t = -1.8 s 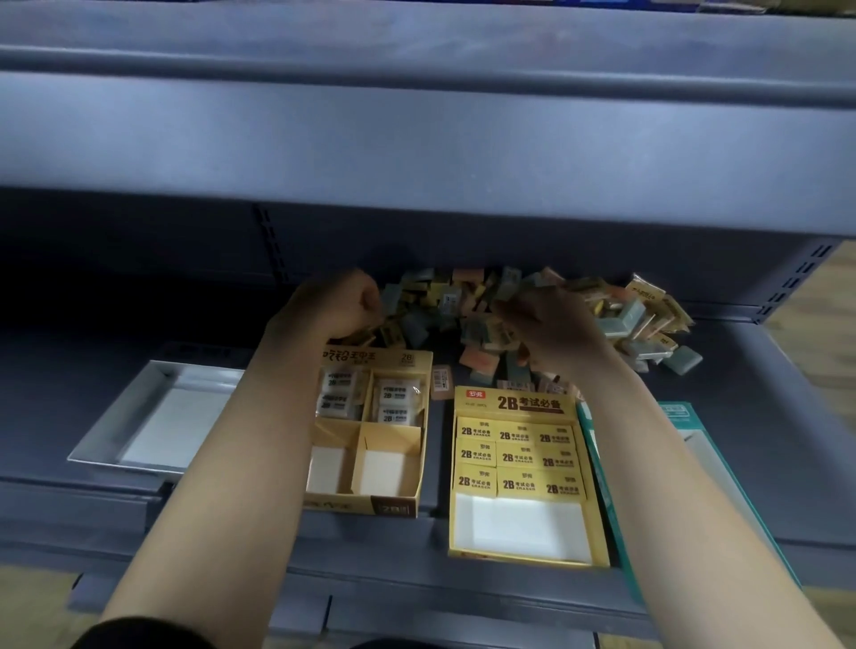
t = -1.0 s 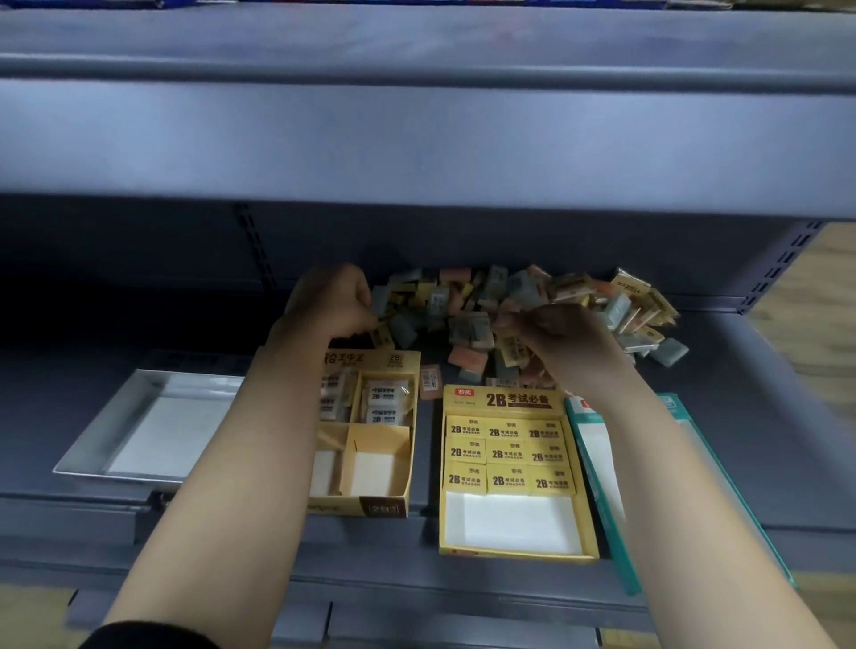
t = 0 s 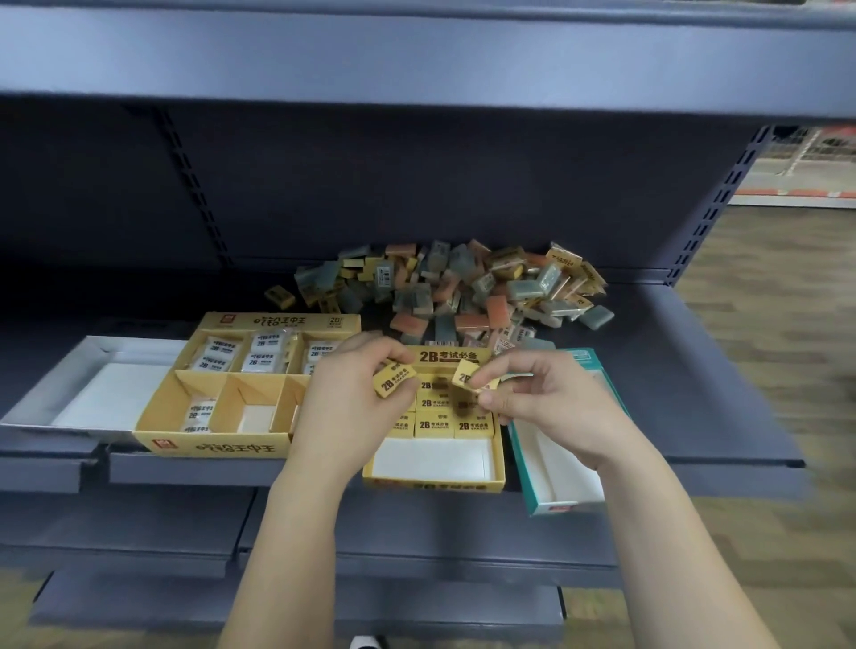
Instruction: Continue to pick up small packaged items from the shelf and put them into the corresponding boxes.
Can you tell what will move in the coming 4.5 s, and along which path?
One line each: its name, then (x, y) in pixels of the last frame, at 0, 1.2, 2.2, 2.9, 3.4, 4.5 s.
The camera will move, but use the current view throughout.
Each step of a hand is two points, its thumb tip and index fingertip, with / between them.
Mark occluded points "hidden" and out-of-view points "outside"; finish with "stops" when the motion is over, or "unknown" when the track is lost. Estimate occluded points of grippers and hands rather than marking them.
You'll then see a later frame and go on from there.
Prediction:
yellow 2B eraser: (472, 377) (389, 446) (399, 438) stops
yellow 2B eraser: (392, 379) (361, 384) hidden (431, 444) (435, 430) (432, 443)
left hand: (413, 378)/(417, 360) (382, 388)/(379, 361) (457, 440)/(458, 400) (449, 456)/(450, 421) (453, 448)/(443, 431) (254, 278)/(258, 282)
right hand: (474, 402)/(473, 388) (397, 440)/(411, 441) (485, 379)/(484, 389) (514, 377)/(509, 385) (514, 374)/(511, 382) (357, 282)/(355, 290)

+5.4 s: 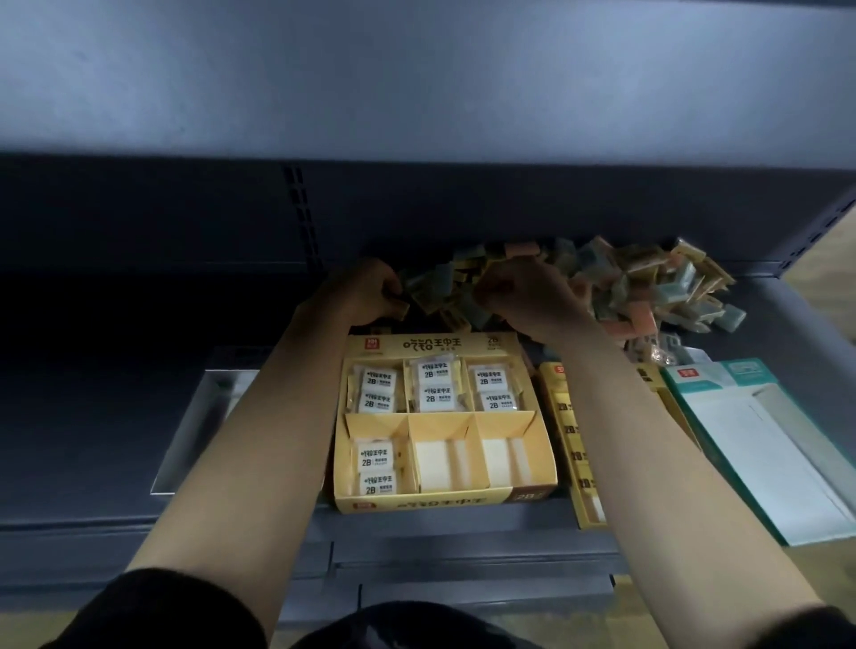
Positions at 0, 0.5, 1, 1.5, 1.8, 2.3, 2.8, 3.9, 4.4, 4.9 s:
yellow 2B eraser: (397, 305) (391, 281) (387, 282) (391, 280) (412, 277) (544, 342) (621, 398) (650, 434) (654, 438) (686, 494)
yellow 2B eraser: hidden hidden hidden hidden (493, 283) (635, 346) (700, 429) (684, 481) (692, 478) (692, 478)
left hand: (407, 314)/(400, 301) (406, 288)/(393, 276) (404, 290)/(390, 278) (406, 287)/(390, 281) (427, 284)/(412, 281) (573, 340)/(552, 337) (649, 398)/(631, 392) (683, 436)/(659, 422) (651, 435)/(663, 409) (692, 487)/(709, 474)
right hand: (489, 287)/(478, 289) (468, 306)/(451, 299) (461, 303)/(447, 290) (450, 307)/(458, 294) (495, 279)/(499, 274) (629, 359)/(614, 333) (697, 462)/(689, 426) (665, 460)/(665, 451) (691, 424)/(688, 428) (721, 406)/(714, 408)

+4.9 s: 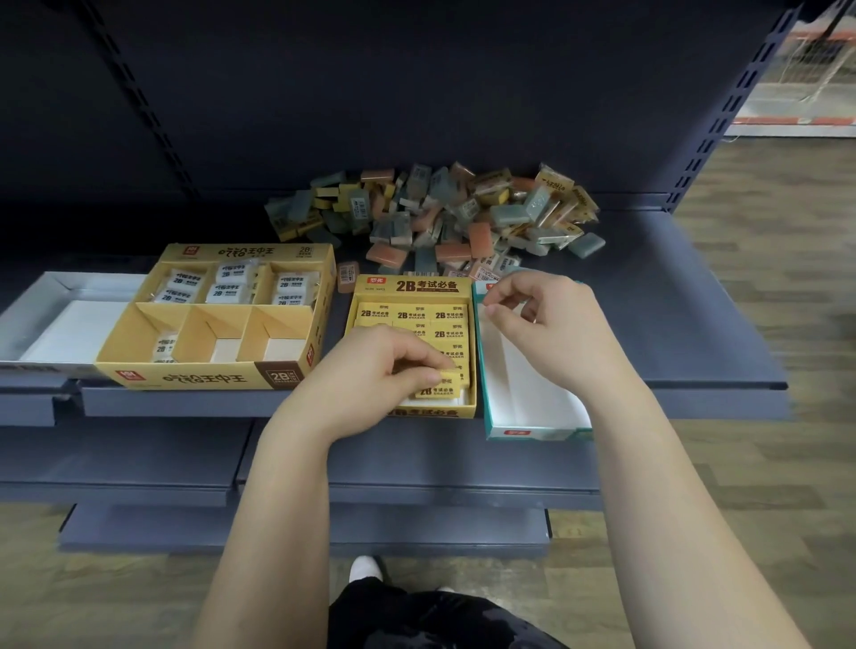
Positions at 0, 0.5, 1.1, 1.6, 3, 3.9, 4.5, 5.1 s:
yellow 2B eraser: (439, 383) (438, 394) (450, 393) stops
left hand: (439, 375)/(461, 365) (438, 377)/(452, 378) (433, 404)/(446, 385) (429, 328)/(443, 327) (407, 246)/(411, 241) (378, 220)/(386, 217) (446, 207)/(452, 207) (494, 180)/(495, 177)
right hand: (492, 306)/(485, 308) (493, 307)/(487, 313) (495, 308)/(486, 313) (497, 288)/(486, 292) (499, 184)/(499, 180) (500, 191)/(506, 178) (519, 217)/(520, 202) (556, 247)/(555, 235)

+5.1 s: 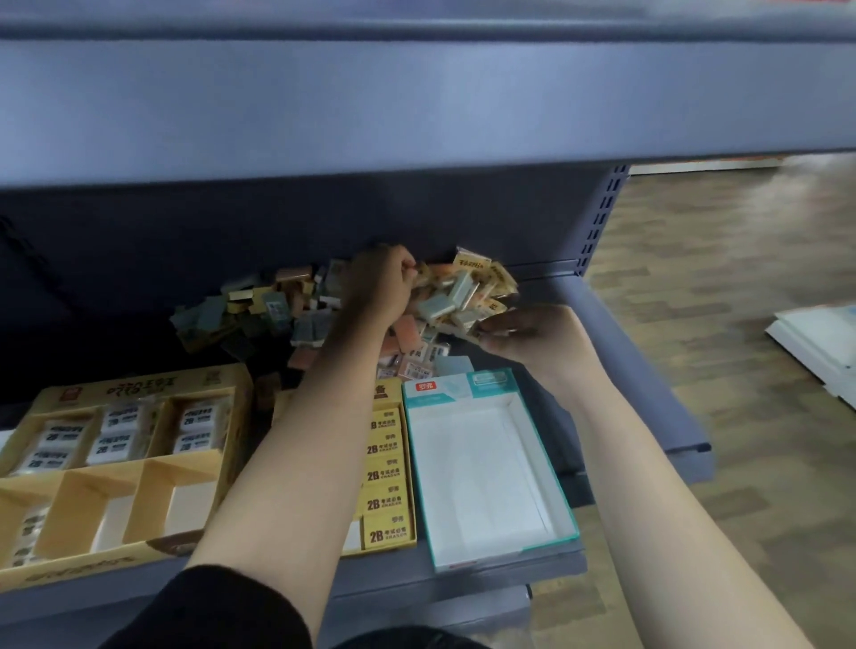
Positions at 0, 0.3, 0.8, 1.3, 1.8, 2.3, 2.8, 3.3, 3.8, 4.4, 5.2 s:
yellow 2B eraser: (498, 332) (501, 331) (489, 335) (439, 377) (375, 433) (366, 460) (331, 479) (324, 544) (328, 542) stops
wrapped white eraser with yellow header card: (419, 274) (419, 276) (408, 284) (355, 323) (260, 405) (244, 427) (227, 446) (227, 445) (233, 442) (250, 437) (214, 440)
left hand: (413, 270)/(414, 265) (418, 280)/(411, 265) (423, 292)/(405, 274) (371, 318)/(351, 294) (284, 399)/(262, 372) (269, 415)/(249, 390) (261, 426)/(234, 412) (260, 428)/(235, 409) (266, 426)/(243, 403) (281, 422)/(255, 401) (243, 445)/(212, 406)
right hand: (479, 338)/(477, 326) (485, 334)/(482, 323) (477, 347)/(479, 329) (438, 387)/(430, 361) (395, 457)/(379, 420) (382, 462)/(354, 422) (330, 495)/(347, 471) (320, 534)/(320, 526) (324, 524)/(300, 526) (332, 516)/(283, 531) (333, 474)/(289, 486)

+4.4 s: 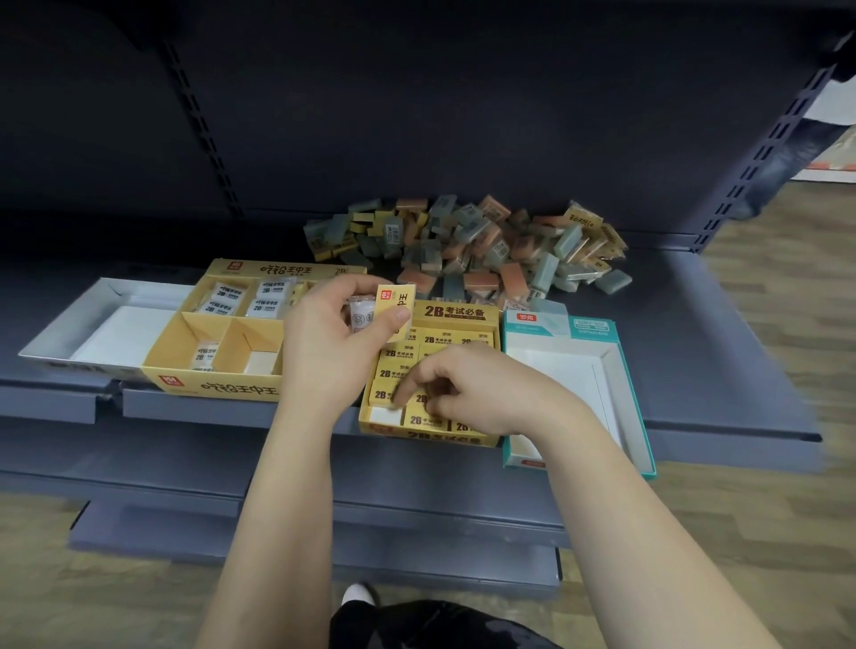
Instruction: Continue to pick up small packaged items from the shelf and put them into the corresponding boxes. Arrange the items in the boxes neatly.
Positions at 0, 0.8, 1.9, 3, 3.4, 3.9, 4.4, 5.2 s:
wrapped white eraser with yellow header card: (381, 309) (353, 307) (186, 287) (199, 347) (208, 353) (206, 346) stops
left hand: (405, 306)/(390, 280) (372, 318)/(354, 281) (188, 304)/(193, 270) (213, 348)/(195, 330) (220, 347)/(201, 338) (222, 325)/(199, 323) (340, 261)/(339, 274) (438, 274)/(435, 282)
right hand: (427, 401)/(387, 402) (435, 365)/(399, 365) (362, 308)/(342, 303) (369, 307)/(349, 301) (383, 314)/(362, 306) (398, 321)/(380, 314) (473, 300)/(451, 294) (524, 279)/(521, 300)

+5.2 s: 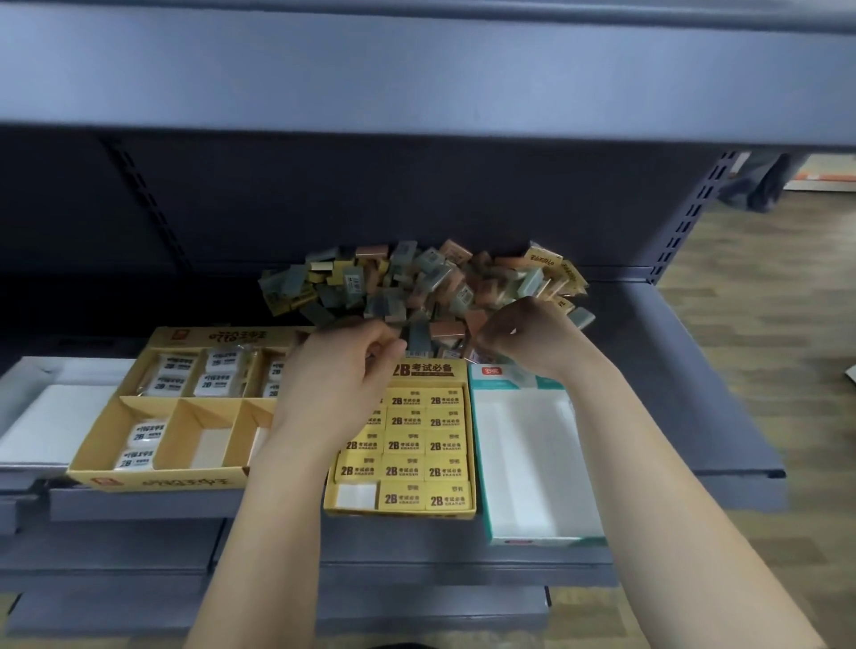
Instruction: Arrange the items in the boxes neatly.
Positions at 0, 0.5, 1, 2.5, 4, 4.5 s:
light blue wrapped eraser: hidden hidden hidden (573, 354) (165, 374) (45, 373)
light blue wrapped eraser: hidden hidden hidden (509, 309) (40, 337) outside
left hand: (400, 340)/(398, 344) (418, 341)/(416, 347) (416, 346)/(415, 356) (519, 319)/(504, 297) (44, 320)/(52, 336) outside
right hand: (490, 330)/(488, 349) (509, 321)/(515, 351) (528, 338)/(503, 336) (576, 348)/(563, 335) (177, 374)/(164, 358) (46, 403)/(48, 381)

